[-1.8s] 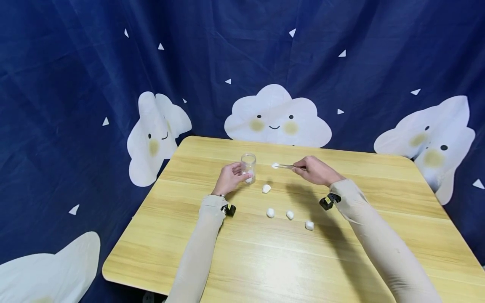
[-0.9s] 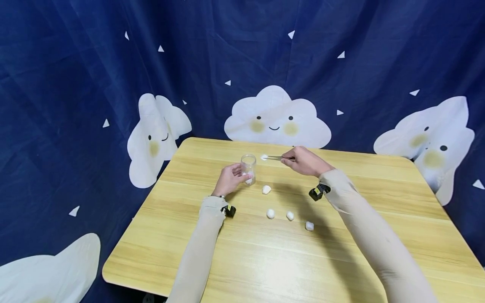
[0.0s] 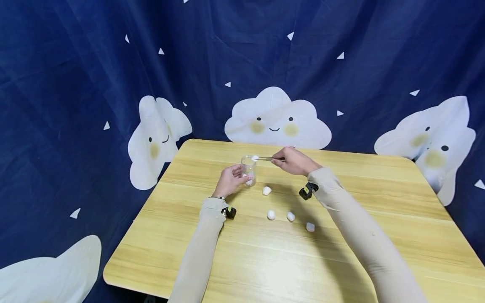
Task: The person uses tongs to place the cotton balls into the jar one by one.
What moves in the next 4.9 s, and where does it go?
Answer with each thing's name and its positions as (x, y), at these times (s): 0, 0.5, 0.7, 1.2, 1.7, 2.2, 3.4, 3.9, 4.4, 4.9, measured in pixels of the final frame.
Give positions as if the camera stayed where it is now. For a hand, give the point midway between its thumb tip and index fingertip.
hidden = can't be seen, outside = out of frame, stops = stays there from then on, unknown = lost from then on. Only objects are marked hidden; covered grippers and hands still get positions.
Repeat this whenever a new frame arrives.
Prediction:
metal tweezers: (270, 158) (267, 159) (267, 159) (267, 160) (278, 161) (289, 171) (293, 189) (284, 189) (282, 190) (281, 192)
right hand: (271, 164) (268, 165) (268, 165) (271, 166) (280, 165) (292, 175) (295, 192) (288, 192) (284, 194) (286, 196)

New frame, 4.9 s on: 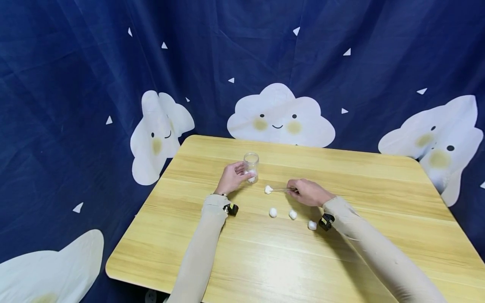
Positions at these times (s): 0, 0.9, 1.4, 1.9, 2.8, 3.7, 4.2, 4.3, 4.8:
metal tweezers: (284, 190) (286, 190) (288, 189) (290, 185) (291, 179) (291, 170) (290, 166) (289, 165) (287, 160)
white cotton ball: (268, 189) (270, 190) (272, 189) (274, 185) (275, 178) (274, 169) (273, 165) (272, 164) (270, 158)
right hand: (288, 195) (291, 195) (293, 194) (295, 191) (296, 184) (295, 174) (295, 171) (294, 170) (291, 165)

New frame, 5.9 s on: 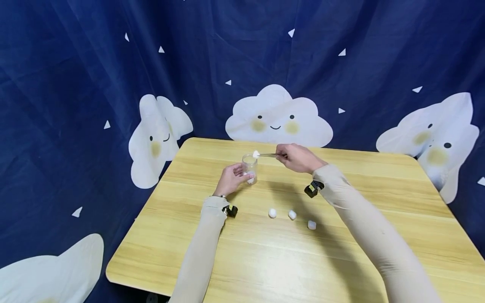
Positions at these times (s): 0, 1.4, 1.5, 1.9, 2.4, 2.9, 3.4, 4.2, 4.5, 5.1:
metal tweezers: (272, 155) (266, 159) (266, 159) (266, 159) (267, 158) (277, 158) (285, 165) (299, 176) (303, 186) (304, 201)
white cotton ball: (256, 154) (250, 158) (250, 158) (251, 170) hidden hidden hidden hidden hidden hidden
right hand: (276, 159) (270, 164) (270, 164) (270, 164) (271, 163) (279, 161) (286, 169) (304, 183) (308, 192) (309, 206)

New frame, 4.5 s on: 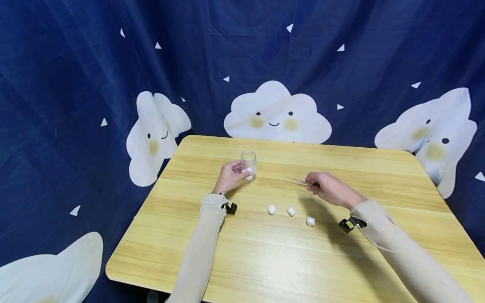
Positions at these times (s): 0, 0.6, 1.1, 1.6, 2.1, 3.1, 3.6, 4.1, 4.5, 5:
metal tweezers: (302, 183) (303, 198) (310, 207) (309, 211) (308, 212) (308, 212) (308, 212) (309, 210) (307, 205) (305, 197)
white cotton ball: (291, 211) (291, 211) (291, 211) (291, 211) (291, 211) (291, 211) (291, 211) (292, 209) (290, 205) (287, 197)
right hand: (307, 189) (308, 203) (315, 212) (316, 216) (315, 217) (315, 217) (316, 217) (317, 215) (316, 210) (311, 202)

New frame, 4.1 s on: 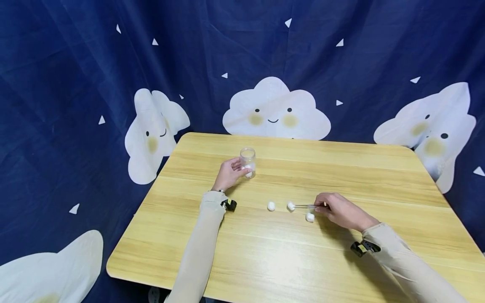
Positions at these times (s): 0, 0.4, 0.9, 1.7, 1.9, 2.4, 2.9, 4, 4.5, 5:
metal tweezers: (308, 206) (307, 202) (304, 194) (297, 178) (296, 176) (292, 165) (288, 157) (273, 149) (267, 151) (264, 152)
white cotton ball: (291, 206) (289, 202) (286, 194) (279, 179) (278, 175) (275, 163) (270, 155) (256, 148) (251, 149) (249, 152)
right hand: (316, 211) (315, 207) (310, 198) (303, 183) (302, 180) (299, 169) (293, 160) (278, 152) (272, 154) (269, 156)

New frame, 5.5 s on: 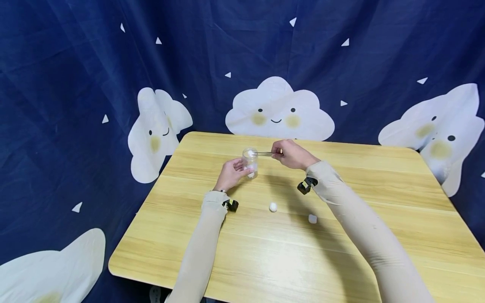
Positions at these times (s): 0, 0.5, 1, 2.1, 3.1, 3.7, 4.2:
metal tweezers: (267, 154) (267, 154) (267, 154) (286, 170) (319, 199) (332, 214) (333, 221)
right hand: (271, 157) (272, 158) (271, 158) (289, 175) (322, 203) (334, 219) (336, 225)

